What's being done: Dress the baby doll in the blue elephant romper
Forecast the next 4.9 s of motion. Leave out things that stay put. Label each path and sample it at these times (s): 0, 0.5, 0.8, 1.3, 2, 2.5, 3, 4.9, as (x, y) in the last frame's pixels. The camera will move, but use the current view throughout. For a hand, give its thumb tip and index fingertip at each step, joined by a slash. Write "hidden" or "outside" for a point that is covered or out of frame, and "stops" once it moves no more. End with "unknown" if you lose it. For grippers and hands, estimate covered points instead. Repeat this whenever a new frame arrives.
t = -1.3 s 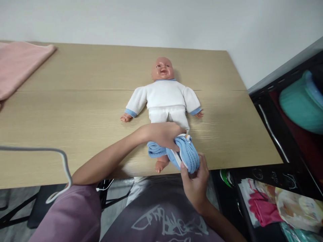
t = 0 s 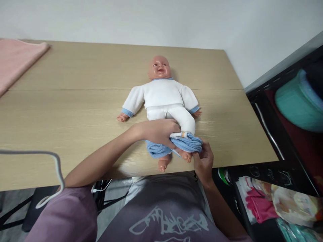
blue elephant romper: (178, 144) (174, 139) (170, 139) (171, 130) (170, 121) (164, 119) (165, 120) (169, 116)
left hand: (176, 147)/(173, 144) (173, 140)/(169, 130) (164, 138)/(167, 132) (156, 114)/(157, 111) (149, 108)/(146, 107) (147, 99)/(144, 104) (147, 104)/(143, 110) (148, 102)/(150, 103)
right hand: (191, 147)/(192, 140) (186, 150)/(184, 139) (190, 140)/(191, 135) (179, 115)/(183, 116) (182, 103)/(186, 108) (179, 103)/(180, 108) (178, 101)/(180, 106) (187, 107)/(186, 106)

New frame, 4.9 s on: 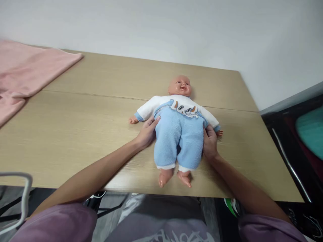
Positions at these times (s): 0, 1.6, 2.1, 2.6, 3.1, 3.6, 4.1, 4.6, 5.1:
baby doll in white top: (181, 110) (179, 113) (178, 114) (177, 113) (175, 112) (174, 111) (174, 113) (170, 112) (170, 115)
blue elephant romper: (180, 132) (177, 133) (176, 134) (173, 135) (172, 134) (172, 132) (170, 135) (168, 134) (170, 137)

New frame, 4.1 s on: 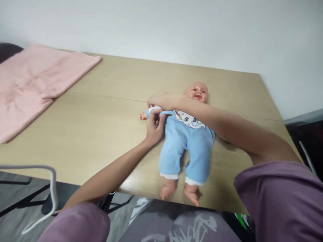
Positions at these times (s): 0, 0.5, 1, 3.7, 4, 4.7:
left hand: (163, 115)/(163, 114) (160, 122)/(160, 118) (160, 108)/(158, 112) (161, 126)/(159, 114) (178, 114)/(175, 103) (216, 124)/(213, 122)
right hand: (158, 111)/(152, 110) (173, 104)/(166, 96) (174, 116)/(179, 117) (201, 116)/(206, 120) (222, 139)/(223, 123) (233, 126)/(243, 112)

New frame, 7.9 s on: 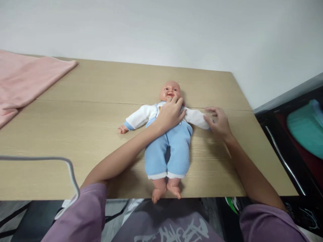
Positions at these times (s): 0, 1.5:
left hand: (185, 110)/(184, 107) (191, 122)/(195, 109)
right hand: (203, 117)/(204, 114) (203, 124)/(206, 114)

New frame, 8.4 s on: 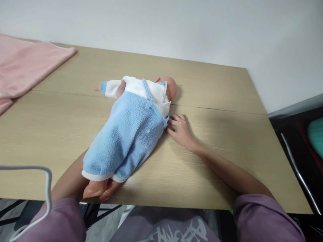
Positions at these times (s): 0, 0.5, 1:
right hand: (167, 126)/(164, 126) (188, 141)/(183, 140) (198, 134)/(194, 132)

